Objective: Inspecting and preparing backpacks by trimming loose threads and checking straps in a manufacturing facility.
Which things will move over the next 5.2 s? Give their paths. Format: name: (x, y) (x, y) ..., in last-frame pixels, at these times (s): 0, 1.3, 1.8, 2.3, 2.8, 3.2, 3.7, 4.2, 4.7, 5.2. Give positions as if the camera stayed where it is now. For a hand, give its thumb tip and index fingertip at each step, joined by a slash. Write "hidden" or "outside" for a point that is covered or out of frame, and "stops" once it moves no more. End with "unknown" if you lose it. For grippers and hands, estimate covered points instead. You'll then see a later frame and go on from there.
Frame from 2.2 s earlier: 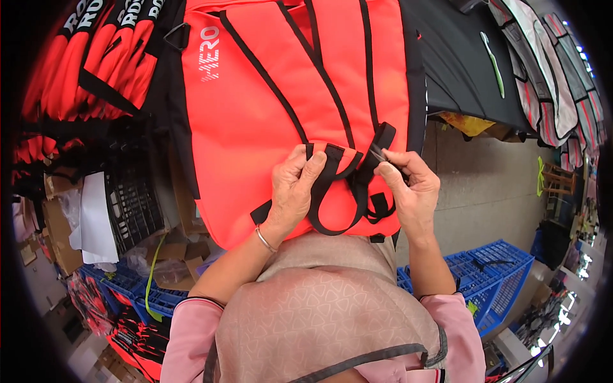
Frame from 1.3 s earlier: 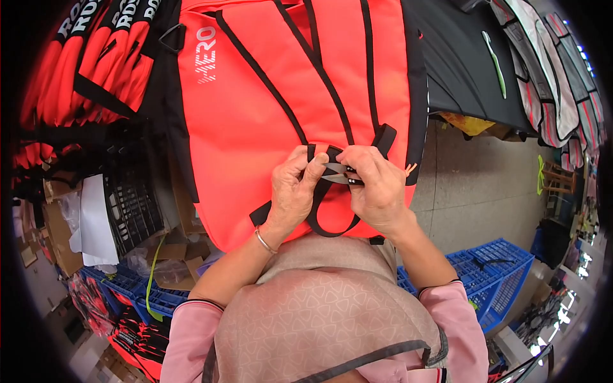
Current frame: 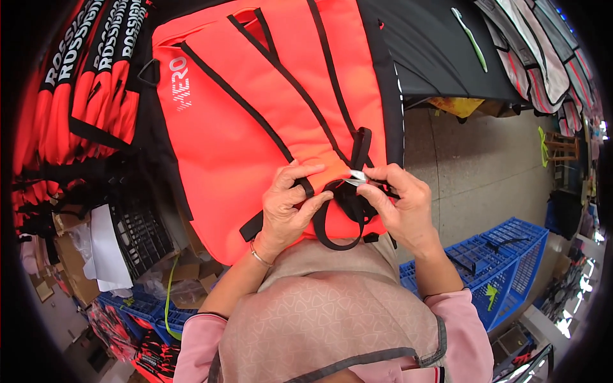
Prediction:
neon red HERO backpack: (278, 110) (277, 111) (277, 111) (277, 111) (277, 111) (277, 111) (277, 111) (277, 111) (277, 111) (261, 112)
thread snips with orange cord: (364, 180) (405, 146) (401, 142) (417, 146) (479, 168) (524, 269) (527, 280) (526, 278) (519, 192) (393, 159)
left hand: (329, 199)/(321, 194) (83, 235)/(84, 157) (114, 201)/(146, 109) (151, 201)/(236, 95) outside/(108, 369) unknown
right hand: (358, 189)/(368, 179) (412, 151)/(405, 146) (406, 151)/(401, 146) (423, 150)/(415, 149) (495, 162)/(483, 137) unknown

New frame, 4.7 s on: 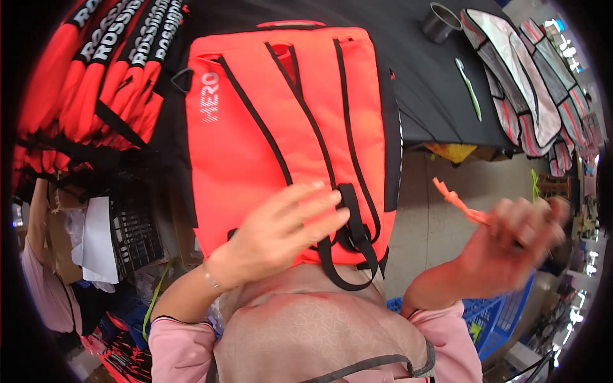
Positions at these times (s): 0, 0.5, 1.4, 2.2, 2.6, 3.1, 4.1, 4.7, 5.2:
neon red HERO backpack: (292, 139) (280, 141) (287, 127) (292, 132) (285, 136) (280, 142) (287, 150) (287, 150) (292, 140)
thread snips with orange cord: (493, 220) (388, 194) (363, 153) (365, 182) (362, 185) (408, 179) hidden (323, 106) (334, 109)
left hand: (307, 248)/(331, 224) (333, 197)/(333, 183) (335, 202)/(345, 186) (337, 187)/(339, 173) (339, 187)/(339, 171) (330, 257)/(327, 236) (271, 100)/(259, 65) (268, 89)/(258, 61) (290, 72)/(285, 68)
right hand: (554, 238)/(551, 214) (360, 201)/(380, 173) (348, 164)/(342, 167) (364, 190)/(375, 183) (362, 191)/(371, 187) (413, 171)/(413, 167) (389, 100)/(387, 111) (330, 105)/(311, 93) (344, 115)/(336, 100)

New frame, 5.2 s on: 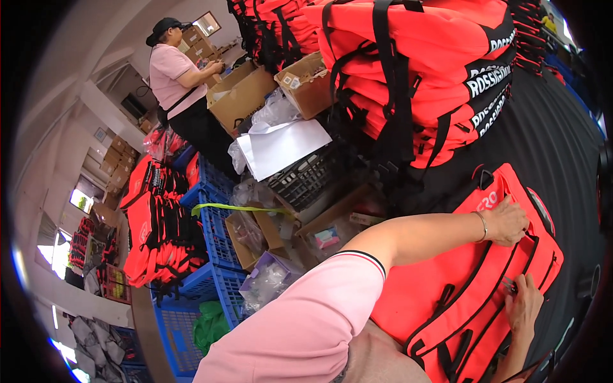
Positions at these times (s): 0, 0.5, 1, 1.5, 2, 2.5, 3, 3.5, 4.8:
neon red HERO backpack: (479, 278) (458, 286) (471, 281) (477, 277) (477, 275) (478, 277) stops
thread snips with orange cord: (511, 287) (520, 301) (514, 302) (526, 235) (519, 186) (543, 238) (527, 263) (524, 266) hidden
left hand: (518, 238)/(516, 231) (490, 240)/(512, 218) (476, 244)/(497, 220) (478, 245)/(498, 222) (482, 249)/(499, 225) (480, 244)/(496, 225) (482, 240)/(496, 224) (483, 248)/(508, 221) (407, 252)/(411, 269)
right hand: (511, 296)/(519, 284) (518, 311)/(529, 283) (510, 306)/(522, 288) (520, 233)/(526, 230) (518, 190)/(520, 187) (533, 240)/(543, 236) (522, 257)/(532, 255) (520, 262)/(527, 257) (510, 345)/(508, 351)

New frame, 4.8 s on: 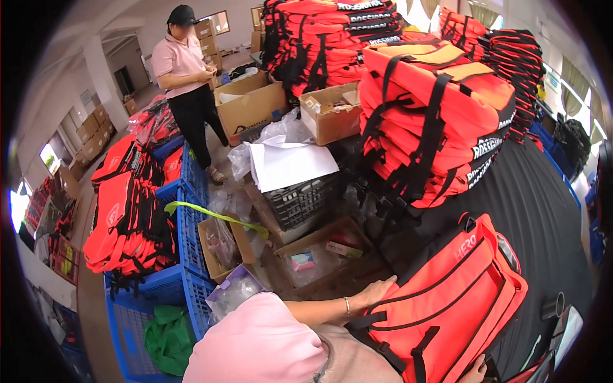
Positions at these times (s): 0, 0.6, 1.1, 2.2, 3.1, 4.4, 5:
left hand: (394, 277)/(394, 293) (393, 278)/(393, 298) (392, 278)/(394, 293) (390, 283)/(392, 285) (394, 285)/(393, 285) (389, 284)/(386, 286) (389, 296)/(390, 290)
right hand: (485, 354)/(482, 362) (480, 359)/(477, 365) (478, 358)/(474, 365) (475, 360)/(472, 365) (476, 364)/(471, 370) (477, 358)/(471, 361) (471, 366)/(467, 371)

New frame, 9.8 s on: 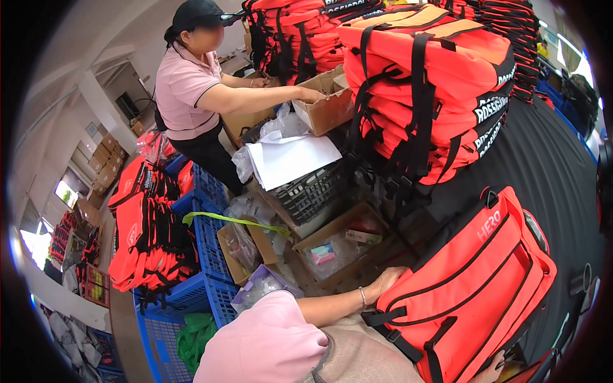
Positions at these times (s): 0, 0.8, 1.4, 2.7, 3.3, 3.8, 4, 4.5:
neon red HERO backpack: (471, 285) (471, 284) (466, 292) (451, 287) (449, 273) (454, 281) (452, 281) (447, 280)
thread snips with orange cord: hidden hidden hidden (489, 362) (513, 336) (489, 359) (493, 354) (542, 316)
left hand: (410, 286)/(411, 278) (411, 286)/(410, 278) (398, 272)/(403, 279) (462, 325)/(485, 302) (433, 360)/(446, 355) (482, 283)/(486, 276) (506, 260)/(522, 241) (472, 294)/(491, 269)
right hand: (501, 351)/(497, 356) (501, 351)/(498, 355) (511, 353)/(508, 351) (493, 350)/(488, 354) (509, 331)/(502, 339) (488, 348)/(481, 356) (492, 344)/(489, 348) (552, 319)/(556, 318)

